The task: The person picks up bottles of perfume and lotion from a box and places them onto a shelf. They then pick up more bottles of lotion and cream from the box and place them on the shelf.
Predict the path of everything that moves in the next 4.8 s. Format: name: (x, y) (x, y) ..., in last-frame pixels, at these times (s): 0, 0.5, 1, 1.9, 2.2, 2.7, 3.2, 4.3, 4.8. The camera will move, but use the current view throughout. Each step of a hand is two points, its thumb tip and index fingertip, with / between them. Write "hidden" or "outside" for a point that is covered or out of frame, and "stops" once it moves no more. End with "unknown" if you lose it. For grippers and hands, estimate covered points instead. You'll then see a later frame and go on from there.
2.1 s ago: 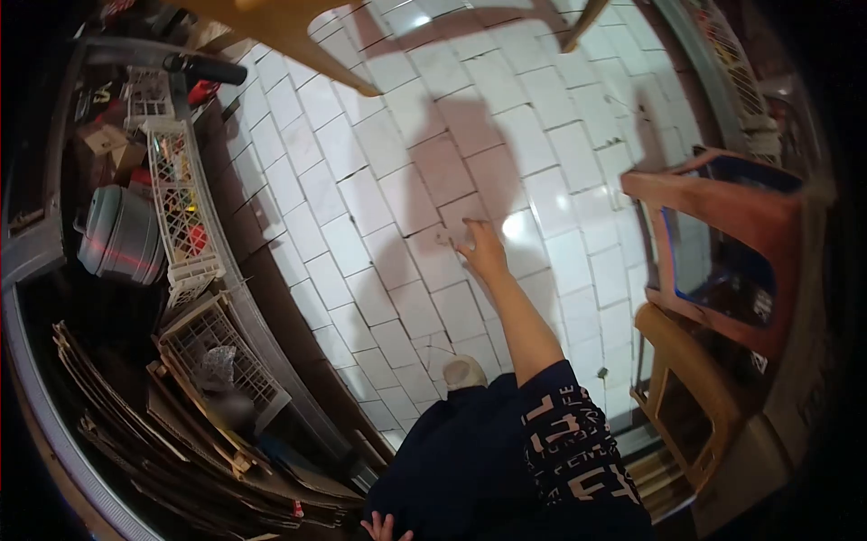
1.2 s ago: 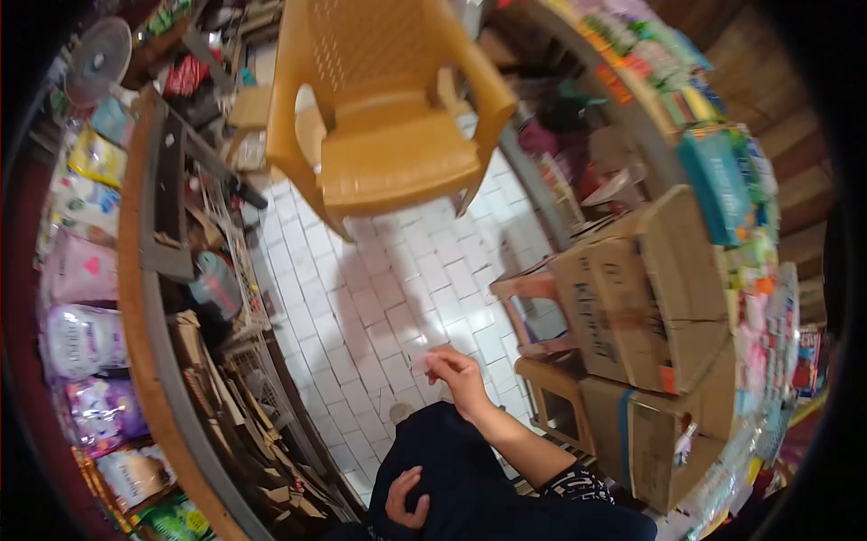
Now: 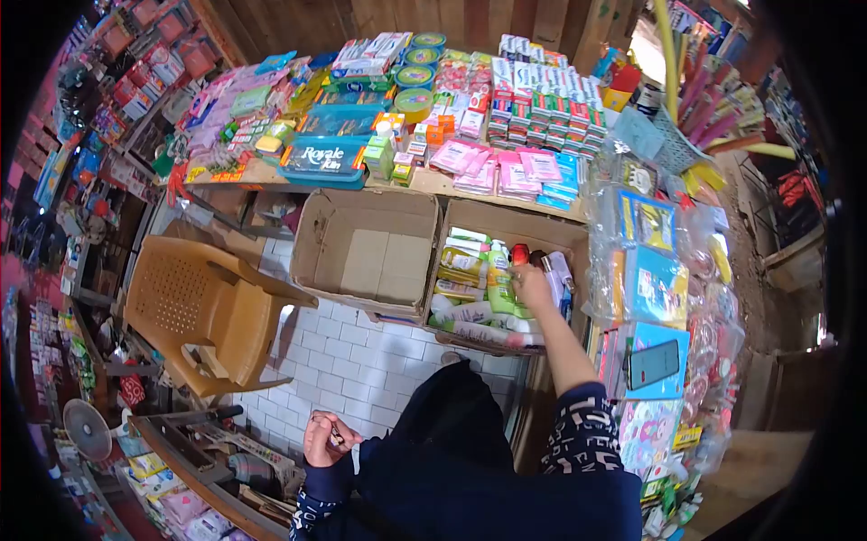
small paper product tag: (335, 437) (389, 368) (429, 337) (476, 299) (455, 338) (413, 365) (394, 388) hidden hidden
red perfume bottle with clear cap: (520, 256) (515, 251) (510, 247) (500, 300) (488, 350) (446, 381) (428, 401) (368, 400) (413, 351)
left hand: (321, 419)/(330, 416) (366, 361)/(380, 362) (415, 339)/(416, 323) (512, 332)/(461, 259) (496, 375)/(424, 280) (465, 404)/(376, 310) (450, 424)/(353, 328) (413, 397)/(320, 379) (427, 364)/(343, 349)
right hand: (517, 282)/(512, 269) (515, 266)/(513, 261) (511, 257)/(511, 245) (523, 296)/(493, 268) (478, 291)/(453, 293) (434, 330)/(425, 327) (421, 304)/(427, 315) (387, 388)/(383, 383) (432, 274)/(411, 281)

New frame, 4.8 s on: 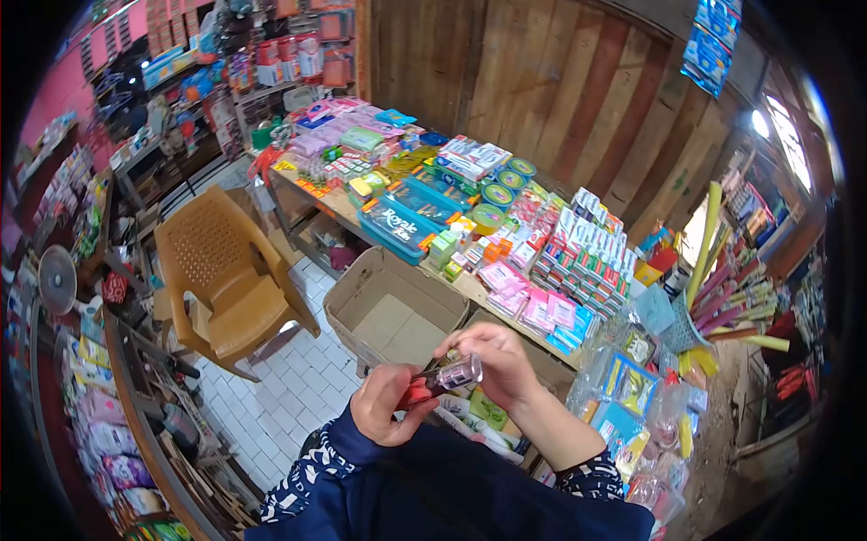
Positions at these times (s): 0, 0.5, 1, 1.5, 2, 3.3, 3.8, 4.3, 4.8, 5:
small paper product tag: hidden hidden (414, 399) (401, 408) (387, 416) hidden hidden hidden hidden hidden
red perfume bottle with clear cap: (433, 384) (406, 390) (396, 407) (380, 416) (372, 418) (143, 459) (102, 509) hidden hidden hidden
red perfume bottle with clear cap: hidden (541, 379) (525, 387) hidden hidden (159, 415) (92, 480) hidden hidden hidden
left hand: (429, 402)/(405, 359) (410, 415)/(392, 355) (380, 405)/(399, 385) (360, 407)/(390, 407) (358, 422)/(378, 405) (143, 471)/(139, 439) (102, 516)/(94, 488) unknown
right hand: (467, 345)/(452, 344) (568, 340)/(556, 338) (524, 394)/(532, 390) (518, 398)/(515, 387) (516, 392)/(518, 389) (157, 420)/(146, 404) (87, 480)/(68, 463) unknown

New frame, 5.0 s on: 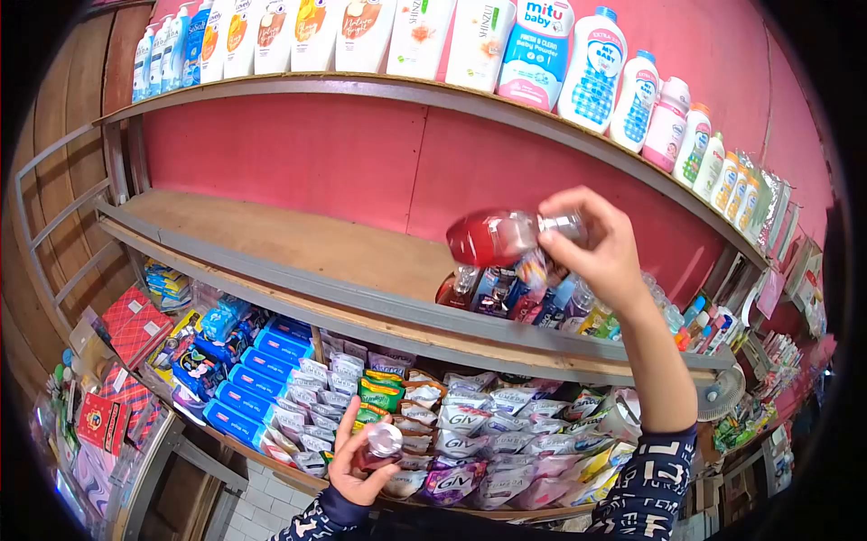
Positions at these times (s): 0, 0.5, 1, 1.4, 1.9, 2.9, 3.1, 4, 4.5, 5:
red perfume bottle with clear cap: (375, 450) (351, 428) (354, 418) (355, 416) (357, 414) (422, 380) (432, 324) (456, 261) (460, 260) (430, 247)
red perfume bottle with clear cap: (500, 237) (451, 251) (456, 266) (455, 267) (453, 268) hidden hidden (455, 272) stops
left hand: (397, 468)/(372, 427) (366, 444)/(343, 408) (369, 432)/(346, 399) (369, 431)/(347, 398) (373, 430)/(346, 395) (429, 410)/(394, 345) (406, 403)/(365, 340) (380, 438)/(371, 395) (368, 439)/(365, 400) (363, 450)/(386, 415)
right hand: (546, 236)/(546, 214) (462, 240)/(457, 229) (461, 252)/(456, 252) (460, 255)/(454, 256) (460, 255)/(453, 259) (436, 361)/(419, 350) (455, 297)/(444, 289) (461, 241)/(458, 243) (459, 243)/(457, 245) (489, 270)/(482, 252)

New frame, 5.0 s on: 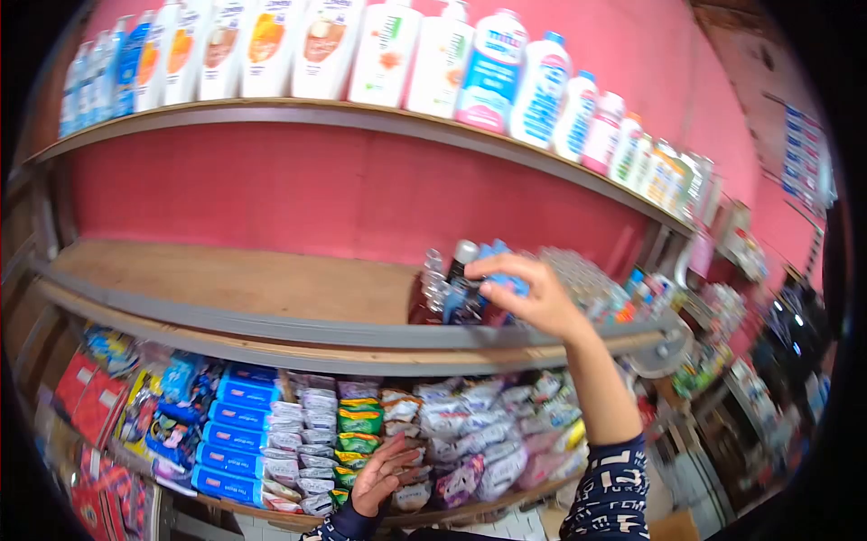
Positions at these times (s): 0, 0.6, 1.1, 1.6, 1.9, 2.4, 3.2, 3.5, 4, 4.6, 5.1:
left hand: (396, 478)/(400, 439) outside unknown

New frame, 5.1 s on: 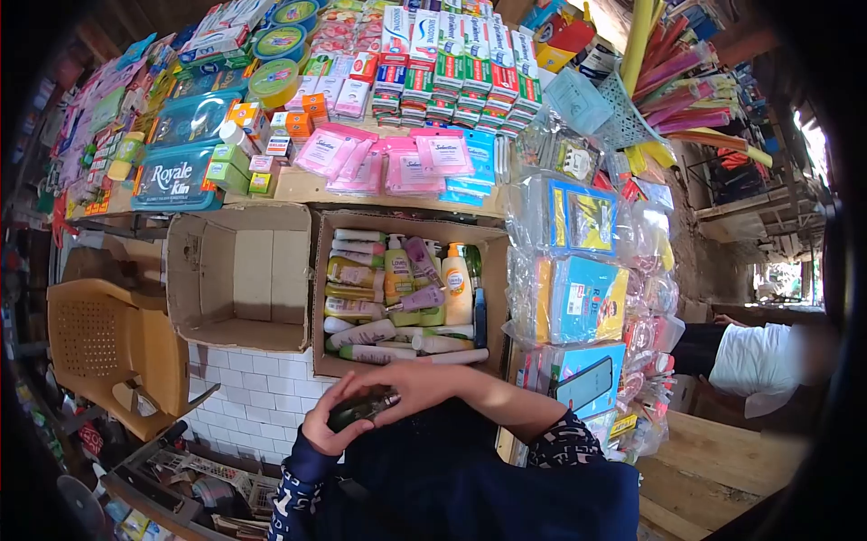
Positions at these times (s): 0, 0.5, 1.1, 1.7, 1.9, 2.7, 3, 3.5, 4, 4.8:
green perfume bottle with clear cap: (360, 408) (361, 413) (377, 421) (366, 420) (366, 422) (300, 459) (291, 510) outside outside hidden
green perfume bottle with clear cap: (473, 260) hidden hidden hidden hidden (365, 325) (325, 454) outside outside hidden
left hand: (371, 426)/(347, 373) (358, 427)/(348, 398) (375, 434)/(365, 408) (361, 436)/(352, 407) (360, 438)/(351, 408) (316, 487)/(276, 429) (294, 532)/(287, 485) outside outside unknown
right hand: (384, 419)/(346, 393) (461, 259)/(466, 245) (466, 271)/(465, 254) (463, 274)/(464, 263) (462, 267)/(461, 258) (391, 338)/(359, 311) (344, 465)/(300, 448) outside unknown

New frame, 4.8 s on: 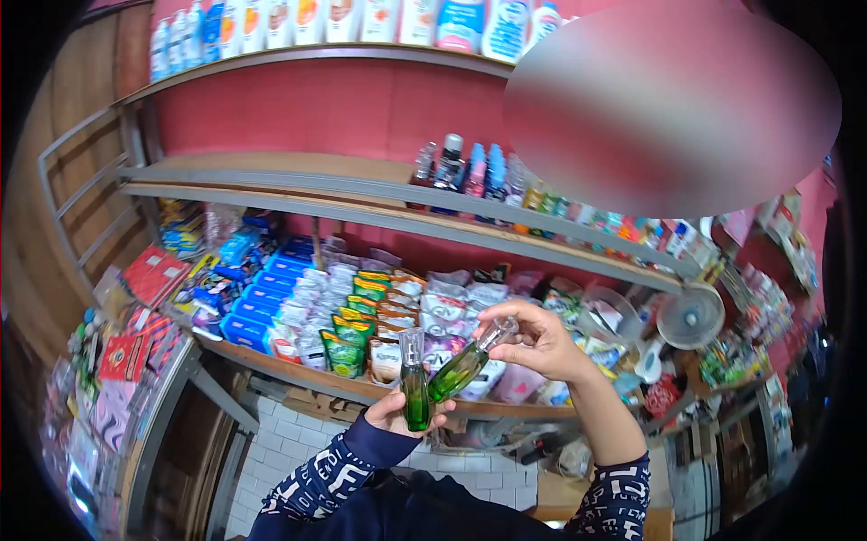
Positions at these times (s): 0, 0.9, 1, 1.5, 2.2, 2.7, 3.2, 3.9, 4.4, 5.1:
green perfume bottle with clear cap: (416, 391) (314, 300) (309, 296) (310, 282) (334, 215) (363, 131) (386, 162) (380, 144) hidden hidden
green perfume bottle with clear cap: (462, 368) (389, 156) (389, 163) (388, 172) (374, 153) (374, 153) (374, 153) (374, 153) hidden hidden
left hand: (398, 396)/(428, 369) (295, 293)/(314, 280) (289, 286)/(309, 276) (290, 272)/(310, 263) (331, 234)/(327, 208) (314, 224)/(305, 200) (298, 240)/(297, 222) (325, 267)/(340, 246) (385, 463)/(442, 455) unknown
right hand: (493, 357)/(482, 321) (393, 147)/(398, 134) (393, 157)/(397, 144) (392, 171)/(394, 160) (329, 181)/(327, 174) (377, 114)/(377, 110) (392, 147)/(394, 146) (388, 126)/(391, 115) (460, 538)/(474, 534) outside

